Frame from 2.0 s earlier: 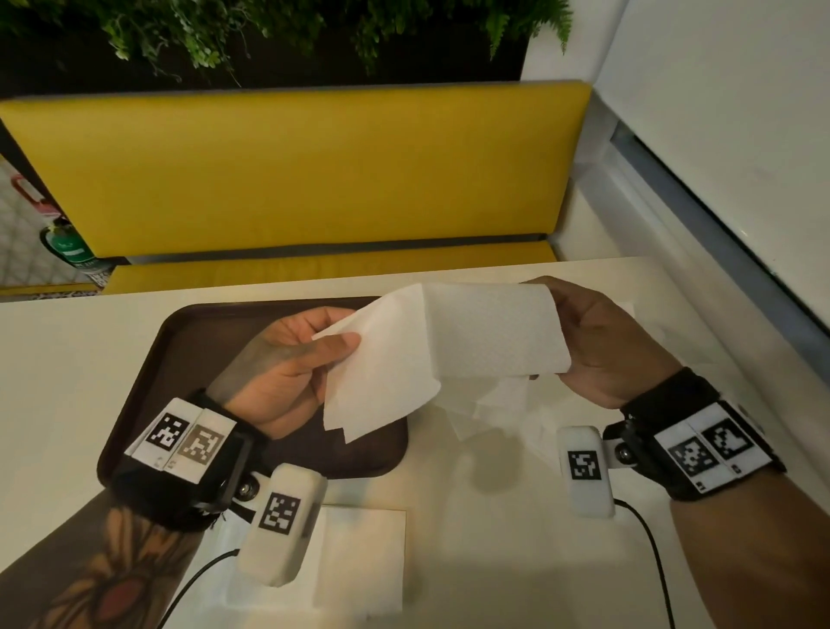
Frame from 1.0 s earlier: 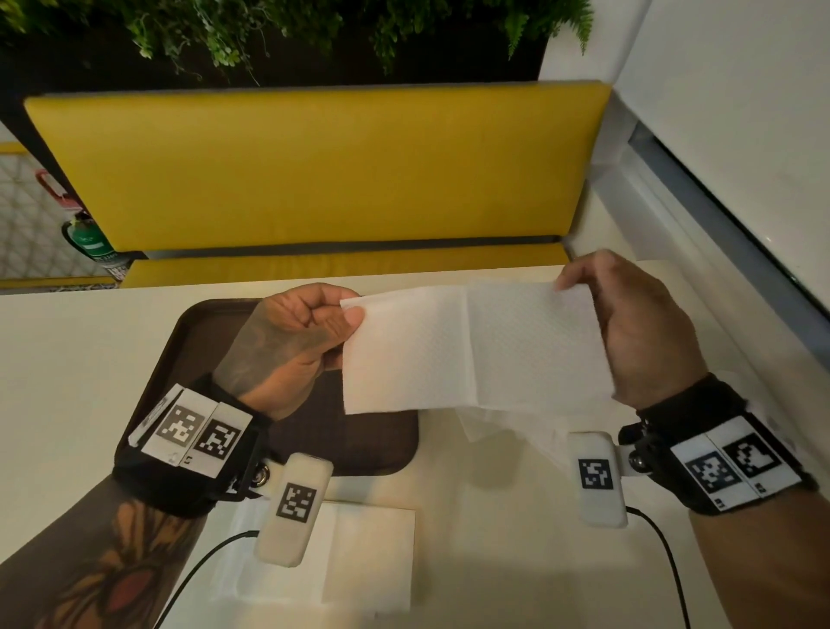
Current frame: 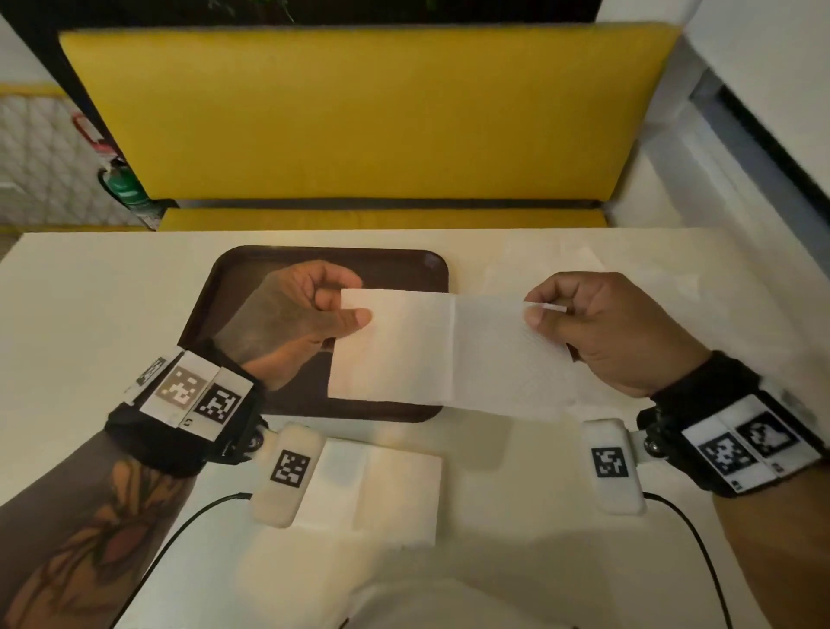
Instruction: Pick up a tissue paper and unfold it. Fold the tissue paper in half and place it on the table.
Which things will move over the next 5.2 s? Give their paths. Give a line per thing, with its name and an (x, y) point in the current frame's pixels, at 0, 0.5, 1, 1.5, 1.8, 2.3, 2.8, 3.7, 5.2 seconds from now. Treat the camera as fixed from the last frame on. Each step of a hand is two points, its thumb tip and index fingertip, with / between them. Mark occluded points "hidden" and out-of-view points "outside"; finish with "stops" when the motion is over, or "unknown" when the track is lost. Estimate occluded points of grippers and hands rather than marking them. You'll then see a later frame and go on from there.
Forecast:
white tissue paper: (454, 350) (331, 501) (330, 505) (401, 490) stops
white tissue paper: hidden hidden hidden hidden (506, 310) (506, 306) (501, 305) (487, 297) (412, 397)
left hand: (367, 314)/(362, 285) (305, 449)/(298, 425) (333, 483)/(343, 447) (347, 448)/(346, 424) (422, 378)/(425, 379) (515, 328)/(502, 328) (460, 288)/(483, 289) (417, 297)/(423, 275) (342, 369)/(335, 346)
right hand: (529, 313)/(525, 319) (415, 472)/(425, 466) (377, 485)/(378, 459) (463, 397)/(474, 381) (512, 360)/(508, 347) (504, 322)/(513, 322) (563, 282)/(560, 278) (579, 291)/(561, 264) (488, 379)/(491, 379)

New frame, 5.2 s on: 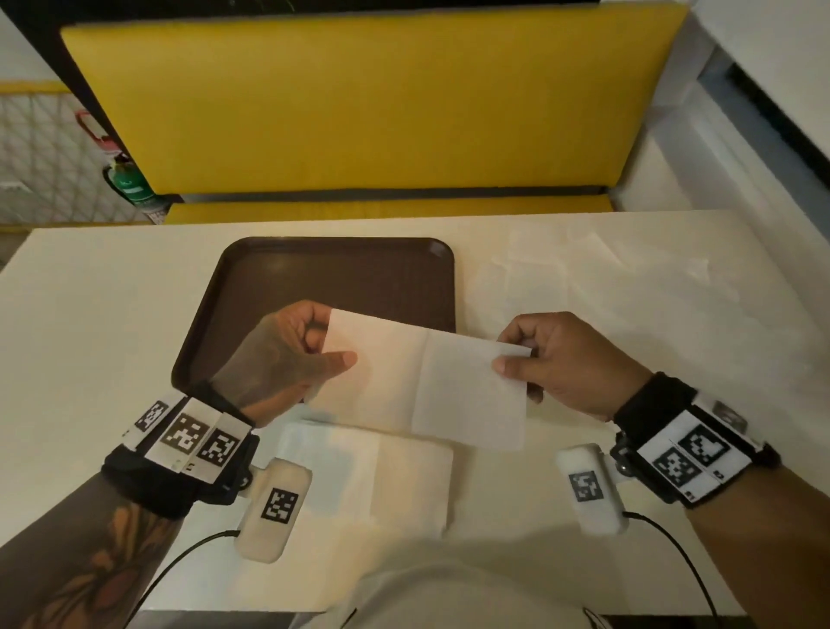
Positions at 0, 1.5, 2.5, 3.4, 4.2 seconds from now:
white tissue paper: (421, 380) (442, 451) stops
white tissue paper: hidden hidden (545, 241) (479, 300) (450, 289)
left hand: (351, 353)/(344, 330) (377, 421)/(373, 399) (540, 363)/(518, 279) (416, 273)/(428, 265) (401, 265)/(444, 259)
right hand: (497, 362)/(500, 361) (467, 377)/(485, 358) (516, 265)/(532, 291) (537, 286)/(523, 272) (516, 237)/(502, 244)

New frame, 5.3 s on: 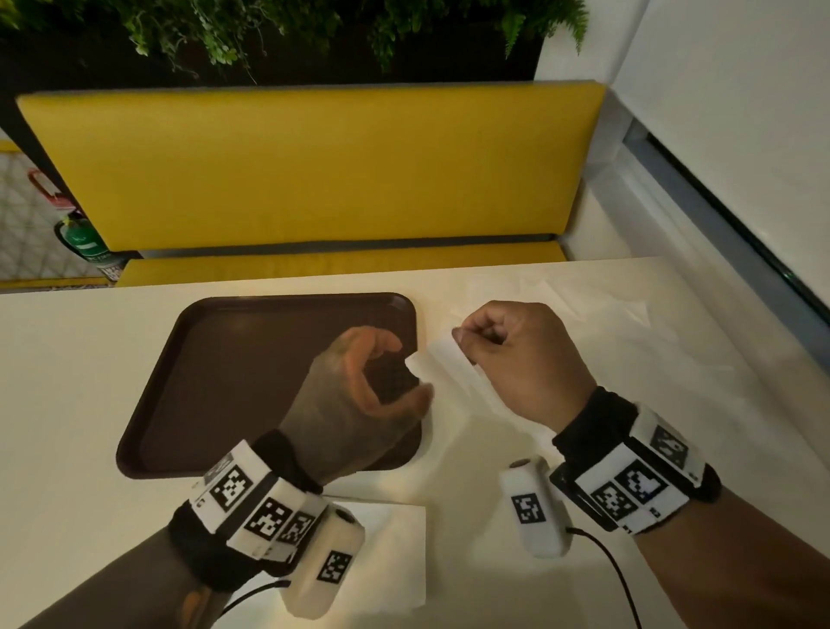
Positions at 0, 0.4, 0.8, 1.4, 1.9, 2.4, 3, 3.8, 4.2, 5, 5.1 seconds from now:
white tissue paper: (451, 376) (419, 384) (391, 434) (326, 571) (325, 574) (369, 552) stops
white tissue paper: hidden hidden hidden hidden hidden (494, 329) (494, 329) (467, 363) (445, 350) (397, 361) (391, 359)
left hand: (430, 384)/(406, 342) (458, 402)/(436, 350) (354, 395)/(349, 400) (290, 529)/(276, 510) (295, 562)/(306, 512) (339, 492)/(349, 481) (400, 462)/(407, 457) (408, 337)/(403, 309) (388, 304)/(444, 326) (388, 321)/(407, 323) (384, 320)/(406, 324)
right hand: (453, 331)/(459, 340) (426, 354)/(447, 359) (444, 400)/(459, 402) (403, 512)/(415, 510) (380, 534)/(379, 511) (488, 390)/(504, 374) (491, 344)/(484, 339) (495, 278)/(469, 276) (488, 273)/(452, 276) (386, 438)/(398, 333) (401, 474)/(386, 361)

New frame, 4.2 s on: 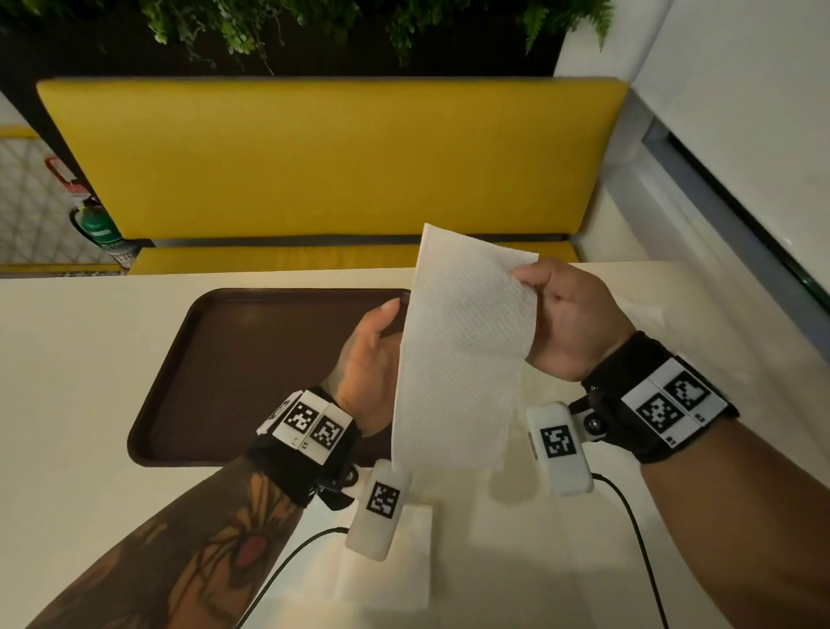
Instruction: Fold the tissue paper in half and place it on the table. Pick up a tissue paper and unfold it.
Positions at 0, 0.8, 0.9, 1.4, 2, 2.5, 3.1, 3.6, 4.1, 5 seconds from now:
white tissue paper: (460, 350) (409, 357) (403, 354) (434, 337) (359, 458) (317, 561) (333, 553) (394, 514) stops
white tissue paper: hidden hidden hidden hidden hidden hidden hidden hidden (522, 335) (434, 318)
left hand: (404, 301)/(459, 325) (402, 318)/(422, 321) (398, 317)/(421, 322) (348, 298)/(380, 321) (324, 413)/(325, 411) (302, 508)/(279, 509) (315, 508)/(331, 480) (395, 397)/(394, 403) (430, 388)/(425, 397) (423, 343)/(434, 317)
right hand: (508, 273)/(469, 275) (399, 437)/(414, 331) (412, 473)/(400, 359) (443, 300)/(463, 311) (445, 402)/(455, 414) (408, 520)/(422, 516) (388, 535)/(391, 518) (495, 381)/(517, 365) (517, 344)/(522, 345) (458, 337)/(429, 321)

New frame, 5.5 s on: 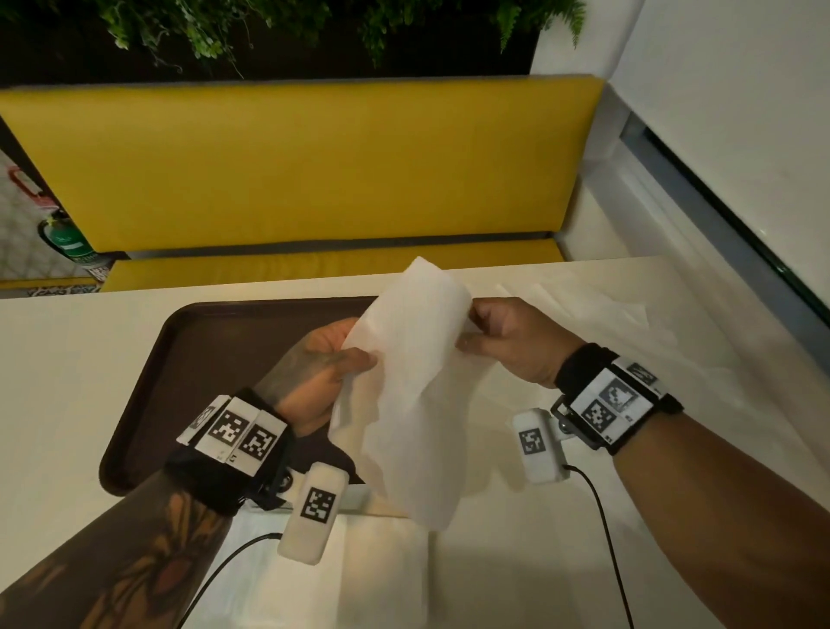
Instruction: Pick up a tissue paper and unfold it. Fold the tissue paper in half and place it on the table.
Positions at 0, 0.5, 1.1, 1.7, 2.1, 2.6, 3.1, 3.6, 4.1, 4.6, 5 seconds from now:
white tissue paper: (412, 383) (427, 387) (406, 389) (365, 495) (334, 577) (361, 569) stops
white tissue paper: hidden hidden hidden hidden (463, 348) (463, 348) (463, 348) (463, 348) (473, 339) (487, 359) (487, 363)
left hand: (377, 357)/(391, 338) (432, 381)/(432, 370) (399, 371)/(410, 356) (292, 467)/(292, 461) (279, 536)/(274, 520) (283, 538)/(271, 486) (291, 534)/(301, 513) (405, 408)/(408, 424) (421, 402)/(425, 403) (422, 344)/(414, 328) (434, 398)/(430, 361)
right hand: (453, 337)/(449, 329) (456, 310)/(451, 314) (443, 351)/(470, 270) (428, 443)/(434, 459) (401, 533)/(428, 534) (385, 546)/(396, 502) (380, 551)/(388, 533) (473, 391)/(478, 367) (493, 342)/(497, 350) (520, 301)/(503, 312) (527, 296)/(500, 301)

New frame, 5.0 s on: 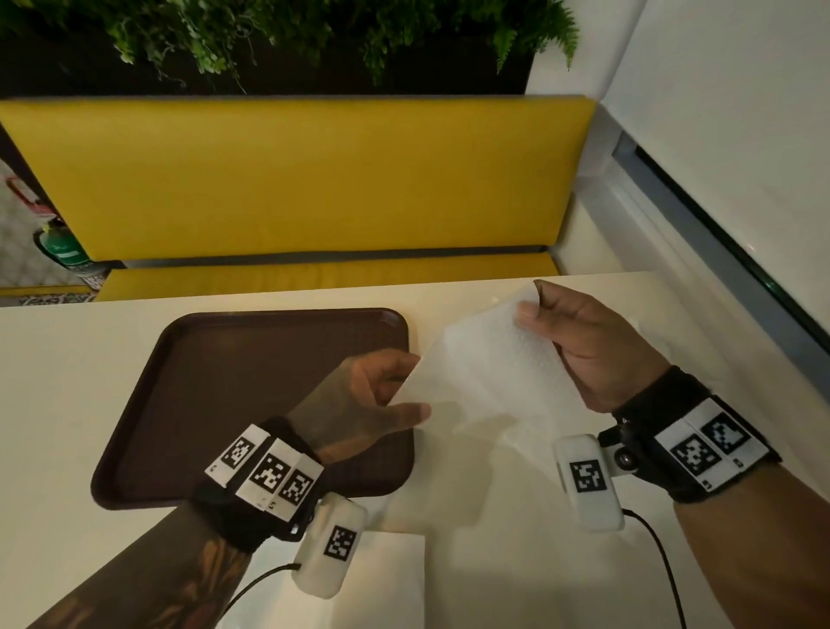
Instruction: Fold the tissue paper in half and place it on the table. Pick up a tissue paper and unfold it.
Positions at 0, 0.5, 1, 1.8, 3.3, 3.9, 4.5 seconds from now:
white tissue paper: (486, 376) (456, 366) (430, 401) (316, 590) (361, 603) stops
white tissue paper: hidden hidden hidden hidden (480, 395) (459, 374) (423, 388)
left hand: (434, 411)/(429, 374) (370, 352)/(375, 353) (349, 371)/(350, 359) (280, 539)/(267, 507) (399, 440)/(407, 427) (484, 436)/(457, 373) (392, 366)/(407, 335)
right hand: (525, 310)/(499, 315) (534, 303)/(552, 321) (507, 336)/(507, 340) (412, 538)/(420, 533) (446, 423)/(466, 423) (456, 363)/(467, 380) (498, 330)/(486, 347)

